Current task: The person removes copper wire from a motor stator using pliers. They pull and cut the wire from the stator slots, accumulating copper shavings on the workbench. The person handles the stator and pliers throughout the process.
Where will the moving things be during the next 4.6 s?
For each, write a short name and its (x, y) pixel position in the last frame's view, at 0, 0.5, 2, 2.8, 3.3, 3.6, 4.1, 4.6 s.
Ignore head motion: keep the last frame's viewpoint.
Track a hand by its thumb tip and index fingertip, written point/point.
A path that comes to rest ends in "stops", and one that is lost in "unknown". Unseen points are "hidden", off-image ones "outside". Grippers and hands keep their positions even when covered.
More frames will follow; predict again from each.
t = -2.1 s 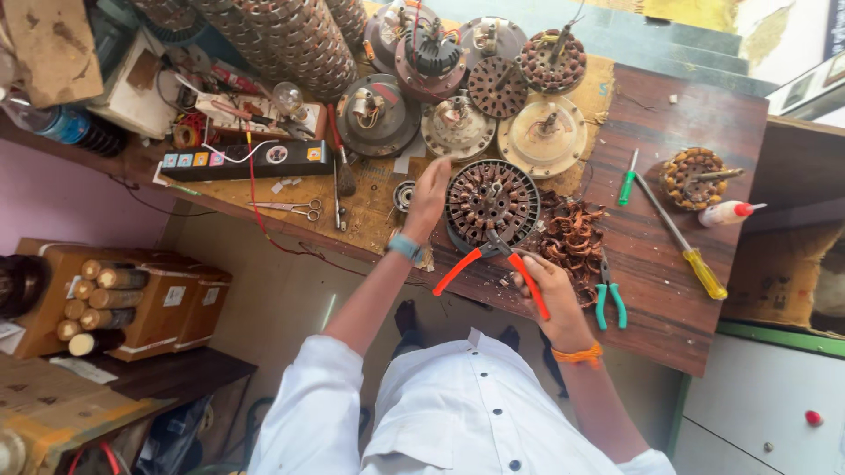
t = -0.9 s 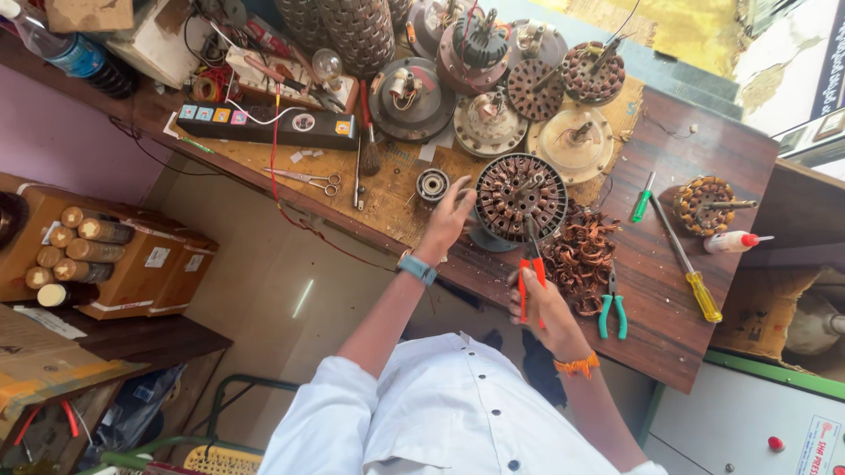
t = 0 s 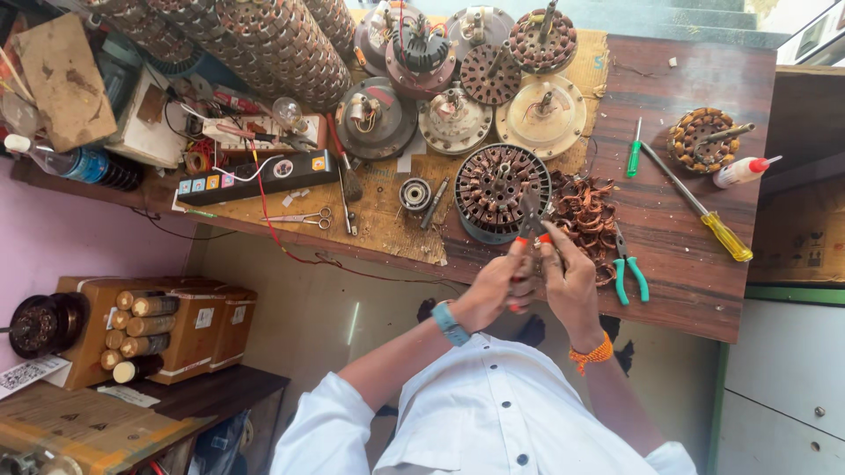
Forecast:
red-handled cutting pliers: (531, 240) (508, 246) (503, 248) (503, 249) (515, 245) (549, 250) (587, 244) (527, 252)
left hand: (513, 242)/(514, 279) (450, 154)/(455, 152) (477, 162)/(487, 155) (495, 299)/(478, 309) (443, 266)/(441, 259) (463, 196)/(458, 181) (489, 205)/(495, 200) (496, 242)/(487, 277)
right hand: (545, 247)/(546, 224) (538, 255)/(536, 239) (532, 255)/(524, 245) (522, 246)/(486, 262) (508, 254)/(502, 267) (547, 254)/(527, 267) (598, 245)/(591, 224) (552, 253)/(550, 234)

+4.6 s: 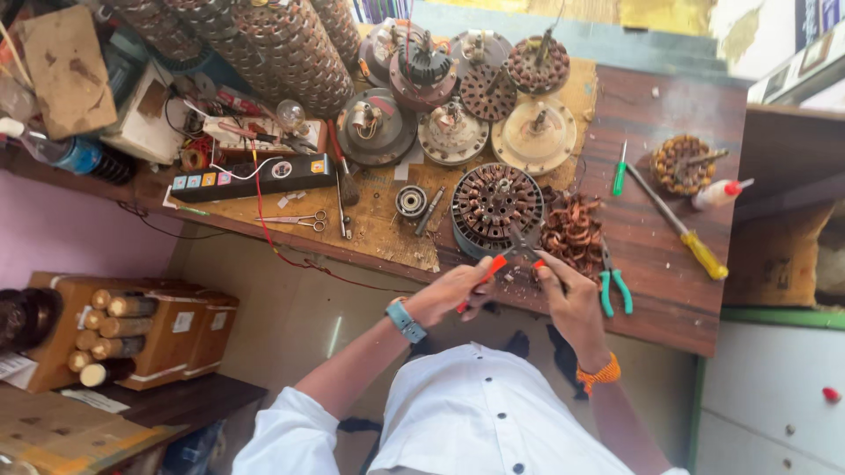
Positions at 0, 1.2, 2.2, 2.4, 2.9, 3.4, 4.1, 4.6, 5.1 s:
red-handled cutting pliers: (518, 263) (500, 258) (509, 261) (522, 266) (563, 260) (522, 249) (503, 249) (493, 252) (498, 262)
left hand: (488, 252)/(477, 286) (451, 190)/(455, 182) (434, 262)/(433, 264) (457, 240)/(457, 224) (470, 187)/(463, 160) (500, 245)/(501, 282) (469, 164)/(476, 153) (469, 170)/(478, 162) (470, 305)/(470, 307)
right hand: (542, 263)/(540, 246) (531, 262)/(518, 256) (496, 270)/(493, 281) (518, 272)/(507, 283) (575, 265)/(565, 254) (538, 255)/(538, 240) (525, 255)/(520, 249) (514, 257)/(512, 246) (510, 269)/(515, 247)

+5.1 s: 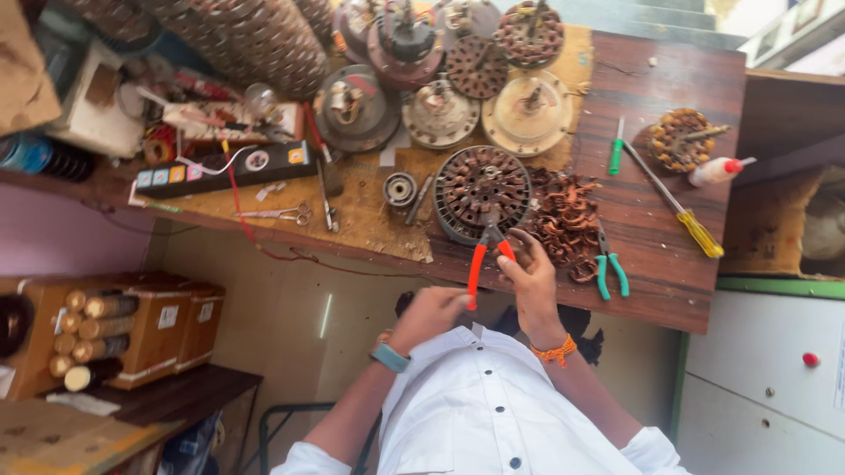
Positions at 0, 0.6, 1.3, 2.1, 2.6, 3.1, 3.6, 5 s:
red-handled cutting pliers: (491, 249) (490, 252) (543, 242) (565, 233) (524, 241) (500, 251) (496, 242) (497, 254)
left hand: (463, 294)/(464, 296) (420, 270)/(413, 272) (442, 195)/(447, 185) (527, 245)/(541, 240) (500, 233)/(505, 270) (429, 174)/(424, 169) (446, 153)/(457, 147) (485, 307)/(467, 311)
right hand: (504, 257)/(508, 232) (489, 255)/(479, 267) (530, 250)/(536, 239) (568, 239)/(568, 211) (534, 250)/(532, 221) (520, 255)/(511, 235) (514, 249)/(507, 228) (503, 255)/(471, 275)

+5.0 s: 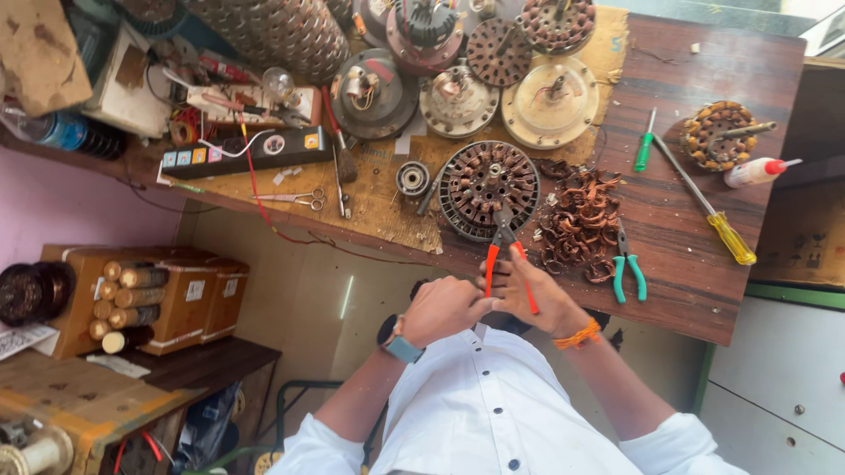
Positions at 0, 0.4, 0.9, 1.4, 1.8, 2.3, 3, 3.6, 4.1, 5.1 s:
red-handled cutting pliers: (506, 249) (506, 255) (510, 258) (524, 251) (674, 278) (698, 286) stops
teal-handled pliers: (626, 263) (626, 263) (626, 263) (626, 263) (626, 263) (626, 263) (626, 263) (626, 263) (636, 262) (561, 264)
left hand: (493, 302)/(475, 304) (456, 264)/(455, 250) (466, 215)/(461, 185) (504, 200)/(493, 163) (508, 177)/(496, 166) (441, 140)/(458, 139) (396, 202)/(376, 180) (425, 242)/(425, 233) (454, 203)/(446, 180) (476, 137)/(460, 116)
right hand: (515, 250)/(481, 268) (504, 267)/(495, 281) (508, 278)/(500, 286) (521, 268)/(526, 260) (651, 286)/(694, 269) (578, 215)/(561, 189) (478, 222)/(491, 140) (638, 246)/(646, 236) (638, 254)/(656, 235) (574, 263)/(579, 239)

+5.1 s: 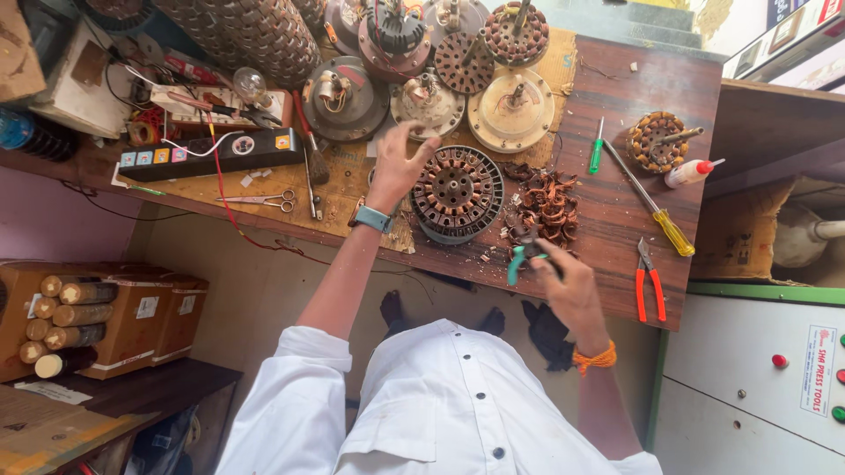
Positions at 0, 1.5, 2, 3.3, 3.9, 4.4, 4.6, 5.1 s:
teal-handled pliers: (526, 253) (502, 239) (516, 238) (488, 248) (496, 260) (546, 241) (565, 253) (497, 255)
copper-wound motor stator: (453, 186) (477, 194) (479, 191) (464, 202) (469, 200) stops
left hand: (443, 142)/(428, 124) (449, 163)/(452, 156) (446, 163)/(447, 160) (446, 169)/(457, 164) (447, 167)/(447, 153) (437, 172)/(430, 161) (446, 159)/(443, 151) (447, 161)/(451, 145)
right hand: (537, 259)/(540, 237) (519, 240)/(524, 220) (524, 238)/(529, 234) (511, 253)/(506, 230) (503, 267)/(504, 258) (544, 238)/(555, 239) (577, 244)/(593, 232) (519, 254)/(520, 230)

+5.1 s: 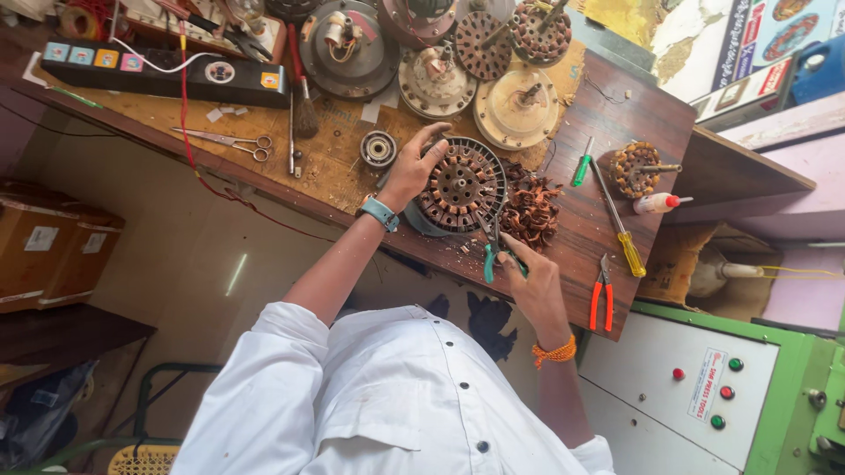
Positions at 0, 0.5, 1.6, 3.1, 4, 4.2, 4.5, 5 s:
teal-handled pliers: (496, 251) (491, 243) (545, 249) (490, 234) (477, 233) (482, 234) (527, 248) (502, 242)
left hand: (445, 142)/(451, 127) (444, 141)/(455, 140) (433, 149)/(440, 145) (442, 142)/(447, 136) (437, 141)/(444, 138) (437, 139)/(440, 126) (423, 141)/(419, 127) (436, 136)/(438, 132)
right hand: (503, 251)/(507, 228) (493, 247)/(498, 222) (533, 243)/(544, 249) (494, 243)/(497, 221) (470, 240)/(473, 237) (471, 235)/(476, 235) (518, 238)/(526, 247) (518, 252)/(520, 232)

